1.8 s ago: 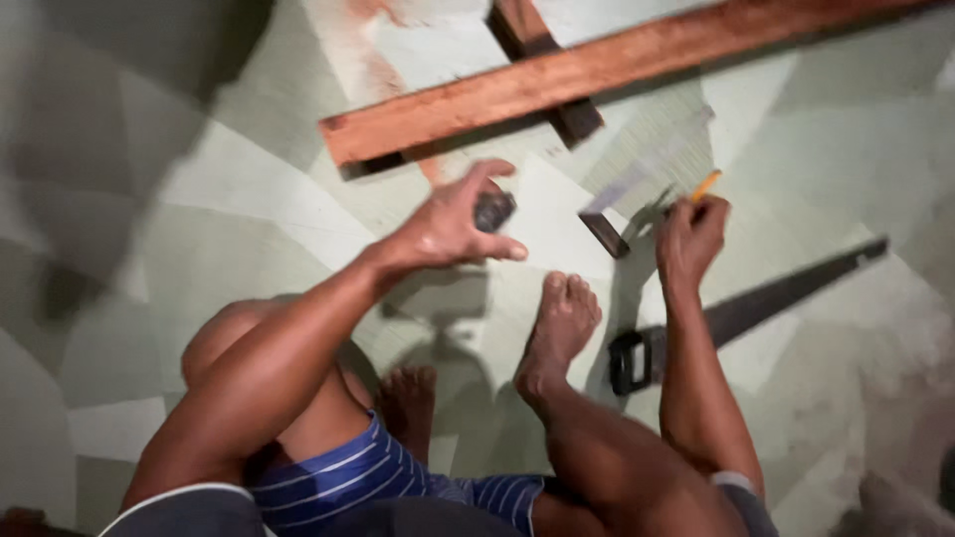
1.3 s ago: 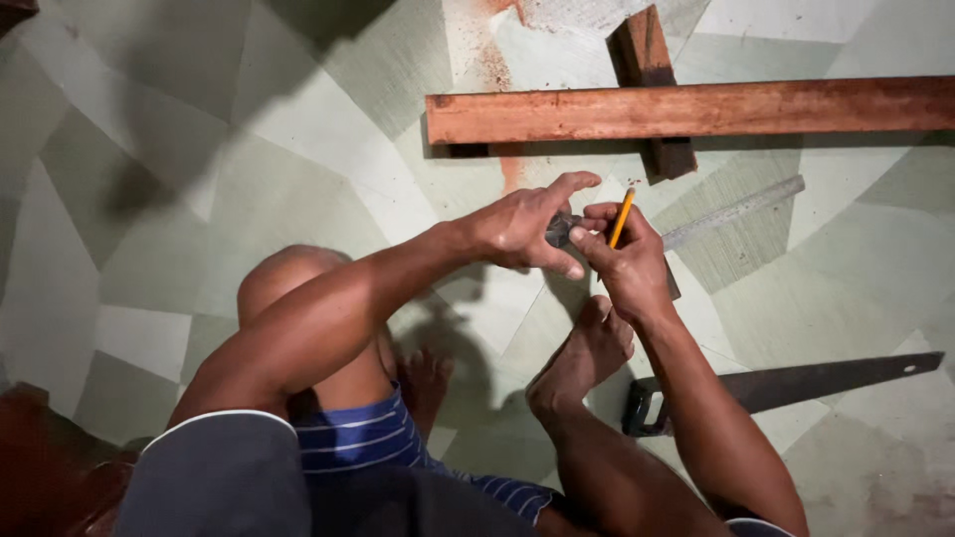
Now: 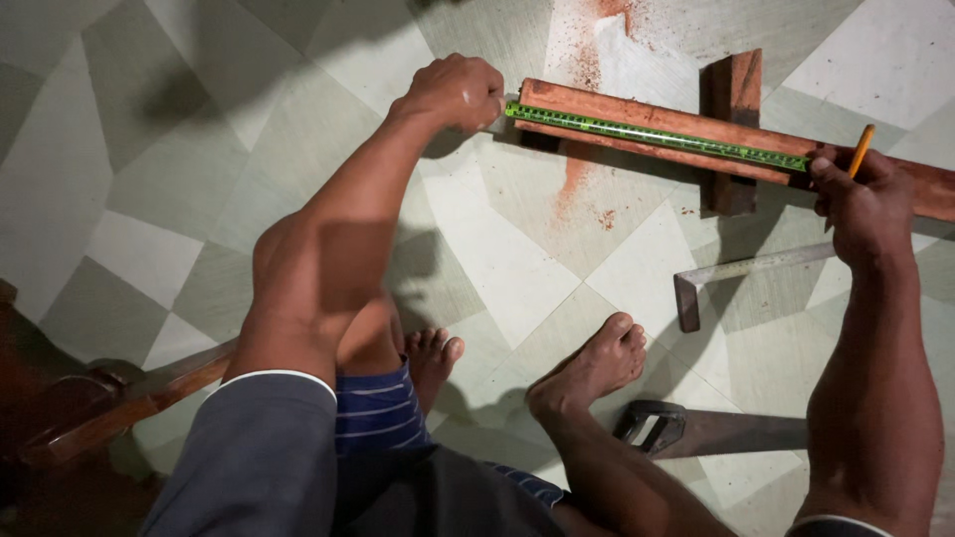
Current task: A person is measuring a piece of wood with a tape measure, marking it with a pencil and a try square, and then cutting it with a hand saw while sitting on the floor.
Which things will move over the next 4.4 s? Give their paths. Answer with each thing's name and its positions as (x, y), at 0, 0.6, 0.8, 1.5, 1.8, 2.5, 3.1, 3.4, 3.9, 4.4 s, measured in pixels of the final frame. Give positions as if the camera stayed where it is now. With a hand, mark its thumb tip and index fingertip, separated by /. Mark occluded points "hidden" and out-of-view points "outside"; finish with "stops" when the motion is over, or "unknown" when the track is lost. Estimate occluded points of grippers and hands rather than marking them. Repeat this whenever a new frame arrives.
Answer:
yellow pencil: (854, 164) (853, 162) (852, 160) (834, 152) (840, 152) (843, 158) (842, 159) (842, 157) (846, 162) (914, 210)
left hand: (487, 104)/(489, 118) (499, 105)/(509, 104) (496, 103)/(515, 105) (487, 106)/(511, 109) (491, 104)/(511, 107) (490, 101)/(513, 110) (495, 100)/(515, 106) (498, 101)/(514, 103) stops
right hand: (819, 161)/(820, 168) (814, 164)/(817, 168) (812, 160)/(811, 162) (796, 153)/(795, 156) (800, 154)/(803, 155) (803, 159)/(805, 162) (802, 162)/(799, 168) (800, 164)/(803, 164) (797, 167)/(803, 160) (876, 211)/(864, 217)

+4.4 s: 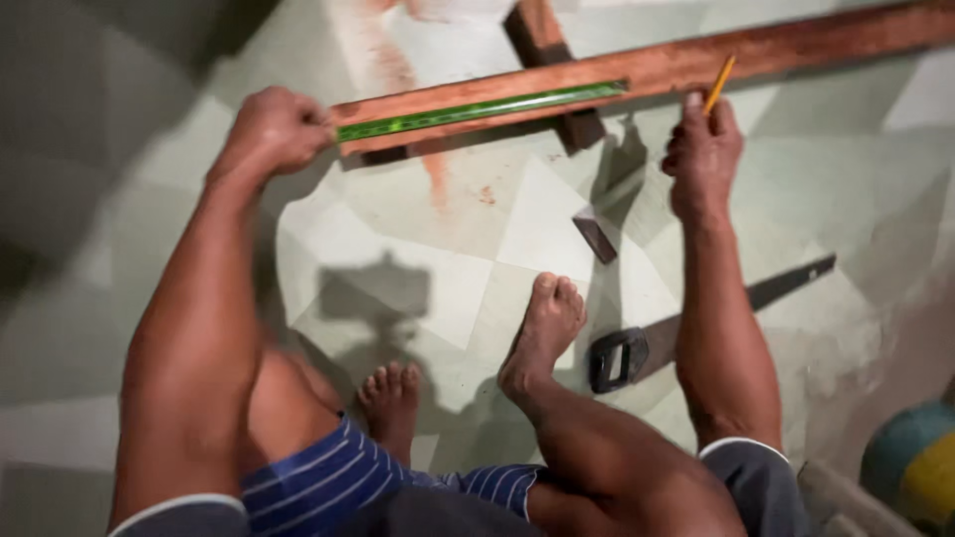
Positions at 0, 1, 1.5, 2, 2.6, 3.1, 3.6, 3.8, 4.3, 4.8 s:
black tape measure with green tape: (303, 137) (293, 133) (294, 134) (295, 130) (297, 131) (408, 209) (584, 273) (646, 264) (689, 260) (706, 270)
yellow pencil: (718, 87) (657, 133) (656, 133) (657, 129) (666, 127) (665, 176) (607, 287) (684, 276) (703, 255) (664, 187)
metal try square: (615, 191) (615, 191) (615, 191) (615, 191) (615, 191) (615, 191) (615, 191) (636, 189) (631, 222) (604, 110)
left hand: (322, 139)/(332, 133) (321, 137)/(321, 143) (322, 139)/(317, 145) (322, 136)/(318, 144) (320, 137)/(322, 139) (430, 181)/(424, 175) (594, 244)/(588, 237) (640, 240)/(616, 229) (606, 234)/(578, 237) (586, 73)/(602, 70)
right hand: (695, 96)/(689, 105) (639, 114)/(640, 101) (638, 115)/(639, 105) (637, 110)/(640, 101) (650, 104)/(650, 113) (632, 161)/(642, 190) (573, 291)/(593, 260) (661, 265)/(665, 260) (683, 252)/(717, 225) (644, 179)/(637, 160)

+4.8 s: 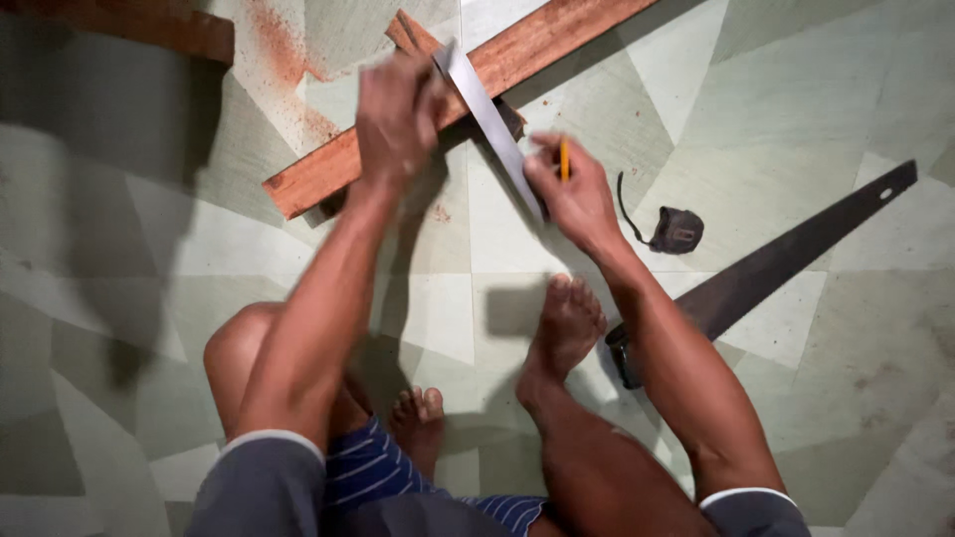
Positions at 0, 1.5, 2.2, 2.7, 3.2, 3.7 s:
yellow pencil: (564, 161) (546, 103) hidden hidden hidden (749, 245)
metal try square: (480, 104) (501, 88) (498, 86) (504, 90) (508, 88) (550, 94)
left hand: (425, 82)/(433, 74) (457, 65)/(461, 50) (455, 62)/(457, 49) (457, 63)/(461, 49) (447, 60)/(469, 46) (523, 135)/(520, 127)
right hand: (530, 161)/(531, 141) (560, 132)/(557, 104) (572, 132)/(567, 161) (604, 163)/(596, 174) (565, 156)/(578, 160) (737, 262)/(744, 256)

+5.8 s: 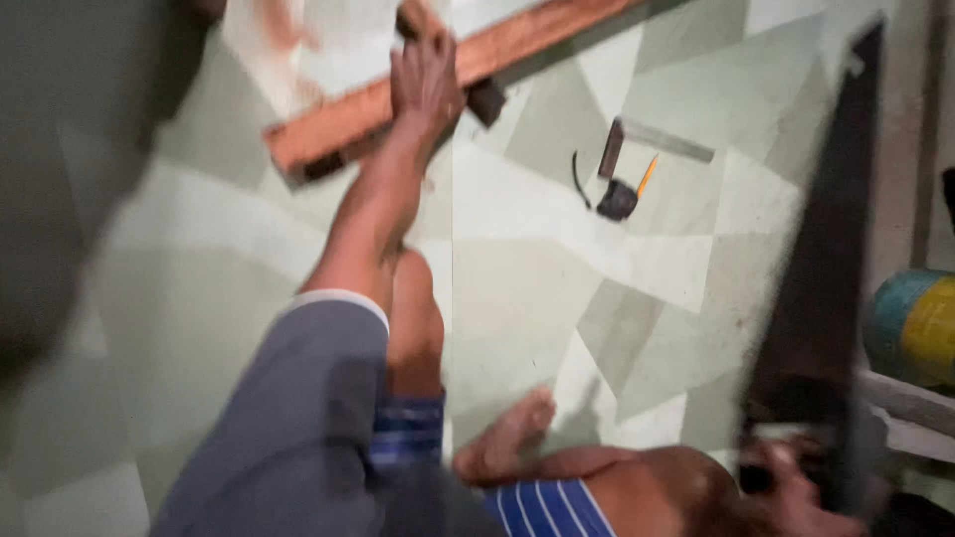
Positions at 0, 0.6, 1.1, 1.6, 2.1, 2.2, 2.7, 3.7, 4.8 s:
hand saw with black handle: (824, 283) (601, 312) (544, 277) (547, 250) (565, 256) (584, 254) (642, 164) (587, 163) (571, 148)
long reddish wooden plank: (537, 27) (537, 27) (612, 16) (589, 21) (589, 19) (587, 20) (579, 9) stops
short dark wooden block: (454, 60) (454, 60) (454, 60) (461, 66) (489, 54) (486, 55) (492, 46) stops
left hand: (460, 89)/(443, 37) (458, 114)/(430, 37) (388, 154)/(369, 106) (363, 144)/(357, 116) (368, 149)/(356, 107) (367, 149)/(355, 109) (461, 33)/(448, 20) (496, 30)/(449, 56) (489, 23)/(460, 48)
right hand: (773, 461)/(827, 466) (652, 384)/(657, 390) (625, 322)/(627, 355) (621, 309)/(620, 335) (651, 325)/(651, 348) (656, 329)/(655, 354) (653, 312)/(654, 318) (642, 266)/(632, 227) (623, 242)/(619, 209)

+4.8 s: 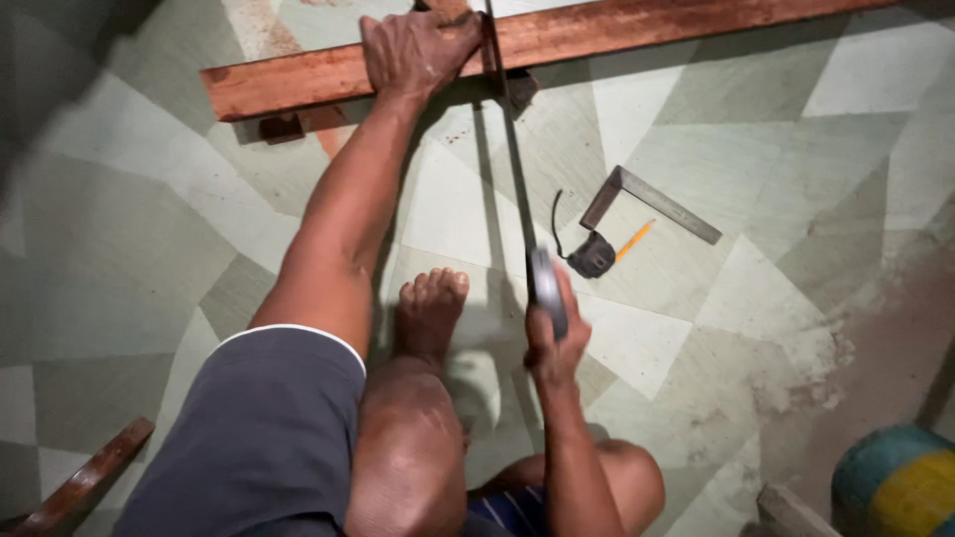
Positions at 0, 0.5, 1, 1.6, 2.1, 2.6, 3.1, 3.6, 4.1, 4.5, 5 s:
hand saw with black handle: (521, 186) (492, 74) (496, 71) (527, 213) (508, 130) (494, 33) (495, 9) (494, 21) (495, 20) (518, 194) (495, 17)
left hand: (478, 14)/(449, 33) (473, 10)/(439, 30) (474, 14)/(453, 21) (427, 94)/(395, 38) (432, 95)/(389, 36) (428, 88)/(392, 31) (426, 93)/(392, 29) (426, 95)/(389, 35) (425, 84)/(389, 30) (430, 86)/(390, 28) (430, 100)/(393, 46)
right hand: (541, 311)/(560, 269) (507, 193)/(531, 152) (521, 194)/(542, 159) (547, 375)/(568, 332) (529, 286)/(549, 252) (512, 180)/(537, 143) (505, 141)/(529, 95) (508, 146)/(529, 109) (512, 180)/(531, 150) (533, 321)/(548, 293) (498, 159)/(531, 104)

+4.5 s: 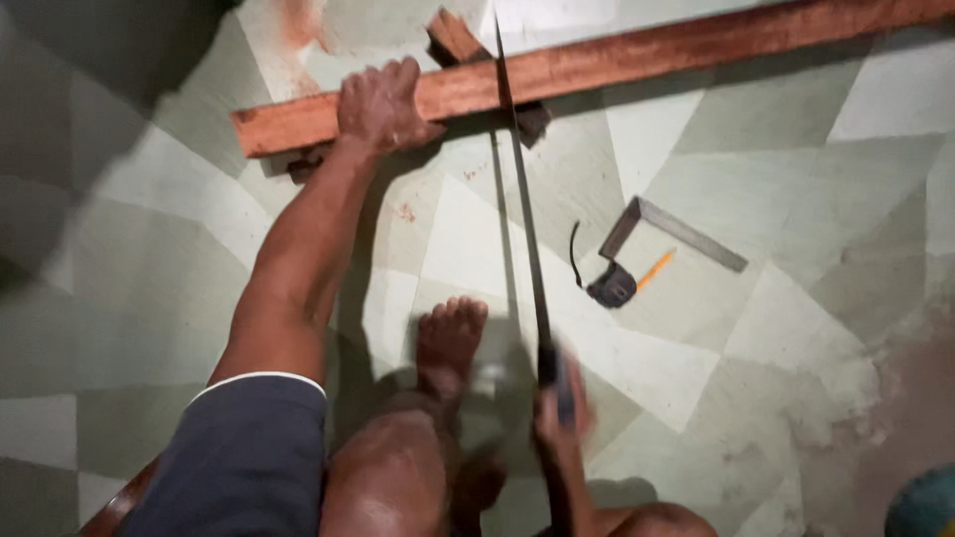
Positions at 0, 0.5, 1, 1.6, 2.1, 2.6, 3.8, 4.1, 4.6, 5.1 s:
hand saw with black handle: (530, 231) (503, 66) (534, 273) (535, 265) (533, 264) (523, 217) (530, 275) (503, 56) (502, 70) (503, 73)
left hand: (444, 127)/(406, 76) (444, 140)/(408, 92) (443, 143)/(406, 94) (443, 140)/(406, 89) (445, 144)/(409, 96) stops
right hand: (546, 360)/(563, 328) (508, 199)/(540, 146) (545, 417)/(566, 389) (544, 406)/(573, 379) (538, 419)/(562, 379) (530, 375)/(551, 344) (538, 410)/(565, 388) (515, 196)/(538, 167) (516, 199)/(541, 168) (516, 227)/(543, 194)

